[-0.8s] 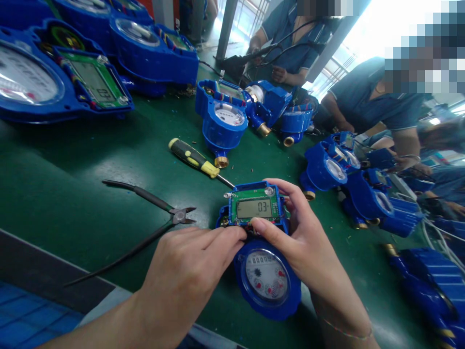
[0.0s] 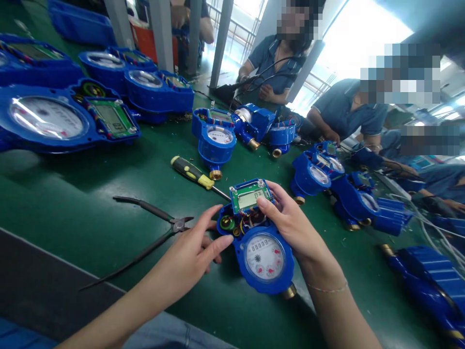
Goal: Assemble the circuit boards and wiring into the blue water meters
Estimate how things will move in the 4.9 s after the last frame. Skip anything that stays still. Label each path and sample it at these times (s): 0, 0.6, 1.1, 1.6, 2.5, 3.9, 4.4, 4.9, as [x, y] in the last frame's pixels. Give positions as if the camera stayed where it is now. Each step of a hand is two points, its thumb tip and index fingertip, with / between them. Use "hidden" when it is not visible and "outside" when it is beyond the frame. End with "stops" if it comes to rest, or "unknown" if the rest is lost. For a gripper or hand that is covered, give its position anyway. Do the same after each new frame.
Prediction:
blue water meter body with white dial: [260, 248] [254, 243] [261, 247] [264, 250] [270, 254] [271, 265] [279, 270] [264, 266]
green LCD circuit board in blue holder: [251, 198] [273, 200] [293, 206] [298, 202] [305, 202] [293, 205] [307, 216] [306, 216]
left hand: [228, 232]/[221, 206] [252, 204]/[256, 187] [260, 204]/[262, 198] [270, 203]/[273, 201] [282, 206]/[283, 196] [277, 195]/[290, 190] [291, 219]/[310, 213] [293, 225]/[302, 219]
right hand: [256, 196]/[255, 182] [272, 207]/[280, 194] [281, 218]/[287, 187] [291, 211]/[290, 182] [299, 214]/[300, 176] [280, 217]/[281, 182] [290, 241]/[313, 169] [292, 238]/[319, 208]

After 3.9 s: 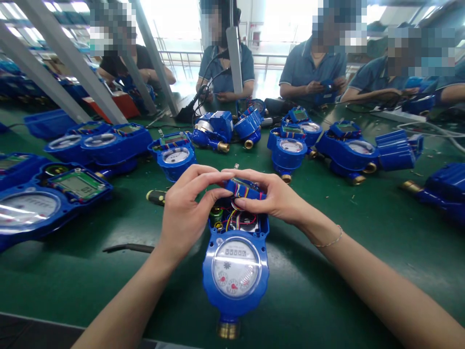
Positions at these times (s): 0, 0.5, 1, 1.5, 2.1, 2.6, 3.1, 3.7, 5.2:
blue water meter body with white dial: [235, 258] [223, 261] [214, 262] [215, 263] [216, 262] [229, 259] [234, 258] [235, 259] [231, 259]
green LCD circuit board in blue holder: [244, 189] [242, 196] [243, 195] [246, 198] [235, 190] [246, 190] [246, 194] [243, 193] [240, 192]
left hand: [226, 187]/[233, 177] [233, 204]/[232, 193] [233, 210]/[242, 201] [227, 204]/[230, 208] [224, 200]/[230, 197] [223, 199]/[234, 179] [226, 198]/[235, 184] [227, 199]/[239, 204] [226, 196]/[228, 191]
right hand: [235, 206]/[224, 173] [242, 226]/[231, 148] [240, 223]/[249, 182] [238, 225]/[248, 185] [229, 221]/[230, 173] [227, 211]/[228, 161] [232, 211]/[230, 165] [230, 206]/[232, 169] [234, 204]/[239, 168]

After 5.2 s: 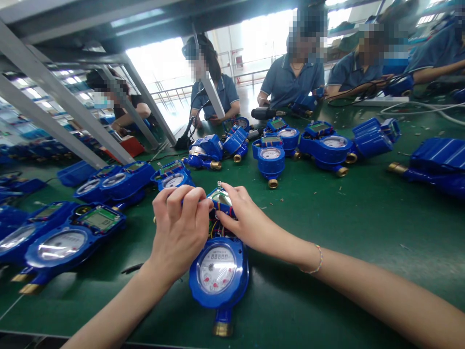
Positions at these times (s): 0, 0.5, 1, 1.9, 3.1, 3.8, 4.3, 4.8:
right hand: [218, 213]/[220, 182] [217, 214]/[220, 183] [217, 213]/[216, 184] [217, 212]/[213, 182] [212, 209]/[212, 210] [212, 211]/[212, 215] [216, 211]/[218, 211] [215, 210]/[216, 209]

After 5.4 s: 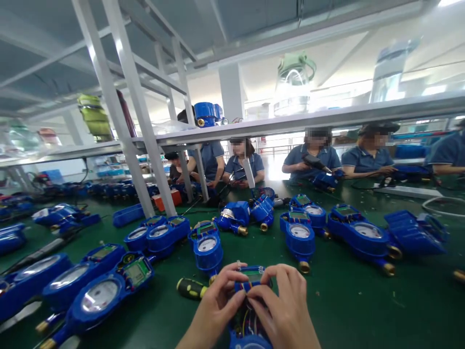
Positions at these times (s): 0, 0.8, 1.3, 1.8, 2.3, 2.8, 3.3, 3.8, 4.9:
blue water meter body with white dial: [251, 337] outside outside stops

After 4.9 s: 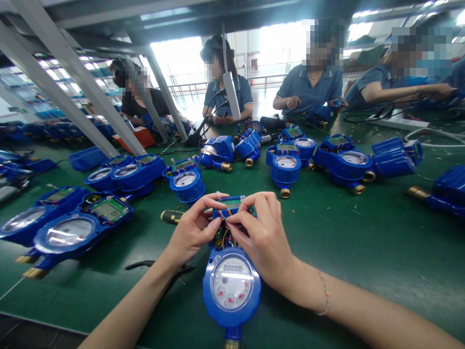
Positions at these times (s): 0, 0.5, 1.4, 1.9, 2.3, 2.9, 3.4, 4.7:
blue water meter body with white dial: [232, 272] [230, 266] [232, 260] [230, 259] [231, 256] [234, 241] [233, 253] [235, 257]
right hand: [231, 218]/[230, 219] [233, 216]/[228, 221] [232, 215]/[230, 210] [232, 214]/[227, 210] [242, 213]/[249, 187] [253, 210]/[242, 202] [253, 213]/[240, 204] [253, 214]/[240, 208]

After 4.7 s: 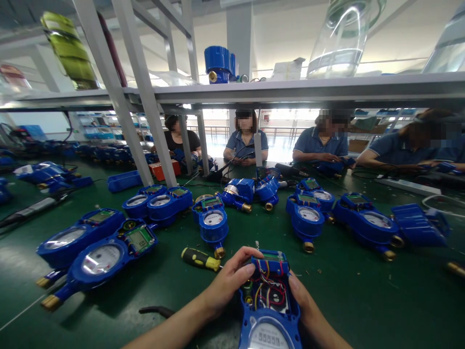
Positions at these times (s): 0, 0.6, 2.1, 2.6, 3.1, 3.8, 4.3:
blue water meter body with white dial: [269, 325] [270, 324] [273, 293] [272, 291] [268, 341] [269, 345] [268, 345]
right hand: [286, 271]/[267, 260] [286, 271]/[269, 262] [290, 286]/[269, 271] [289, 289]/[269, 270] [288, 279]/[269, 264] [284, 274]/[268, 260] [282, 275]/[269, 263]

